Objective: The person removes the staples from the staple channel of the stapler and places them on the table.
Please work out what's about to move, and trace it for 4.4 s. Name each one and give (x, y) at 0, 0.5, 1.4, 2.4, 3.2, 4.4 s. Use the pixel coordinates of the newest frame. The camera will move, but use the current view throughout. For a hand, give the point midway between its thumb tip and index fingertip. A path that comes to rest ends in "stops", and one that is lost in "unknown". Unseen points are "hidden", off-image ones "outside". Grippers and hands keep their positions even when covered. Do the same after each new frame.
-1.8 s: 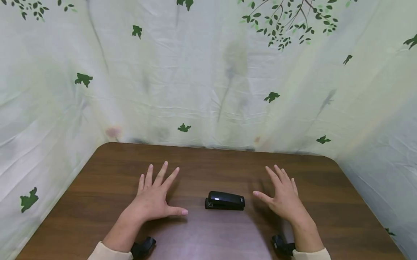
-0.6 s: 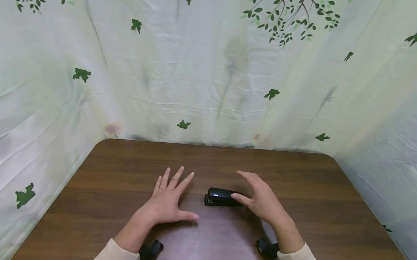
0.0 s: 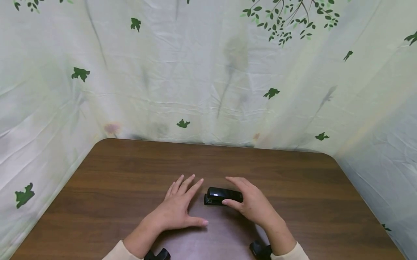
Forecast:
right hand: (218, 190) (214, 193) (208, 194) (210, 193) (220, 190) (229, 188)

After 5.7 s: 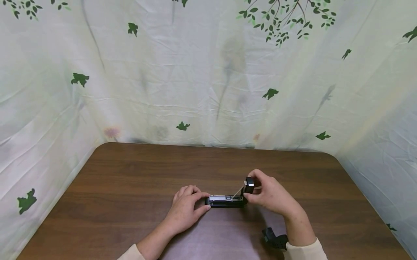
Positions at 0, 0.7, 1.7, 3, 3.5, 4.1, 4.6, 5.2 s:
right hand: (240, 190) (244, 189) (248, 190) (259, 198) (251, 187) (237, 185) (225, 197) (219, 201)

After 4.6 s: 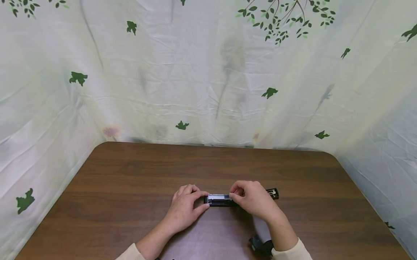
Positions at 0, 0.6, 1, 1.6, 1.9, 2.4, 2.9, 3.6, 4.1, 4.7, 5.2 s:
right hand: (224, 196) (219, 200) (219, 201) (217, 201) (217, 201) (218, 201) (216, 200) (217, 199) (222, 196) (221, 198) (217, 206)

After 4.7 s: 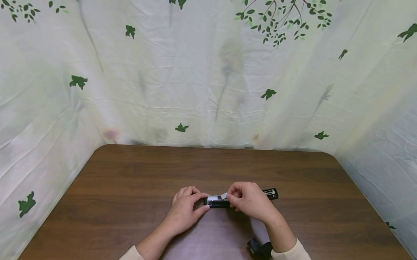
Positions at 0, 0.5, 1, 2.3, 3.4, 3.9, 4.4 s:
black stapler: (225, 203) (219, 201) (228, 198) (235, 200) hidden (219, 201) (217, 203)
short silver staple strip: (224, 196) (219, 206) (216, 221) (212, 239) stops
right hand: (221, 199) (217, 207) (214, 220) (212, 237) (213, 234) (215, 212) (215, 201)

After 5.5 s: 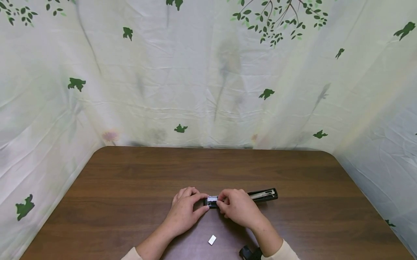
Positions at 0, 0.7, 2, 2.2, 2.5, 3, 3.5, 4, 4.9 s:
black stapler: (214, 203) (214, 203) (213, 204) (213, 204) (213, 204) (215, 203) (219, 203) (220, 203) (234, 199)
longer silver staple strip: (212, 199) (213, 199) (212, 198) (212, 198) (212, 198) (213, 198) (216, 194) (218, 196) (223, 234)
right hand: (211, 204) (211, 204) (209, 202) (209, 201) (209, 201) (211, 199) (214, 196) (216, 197) (222, 230)

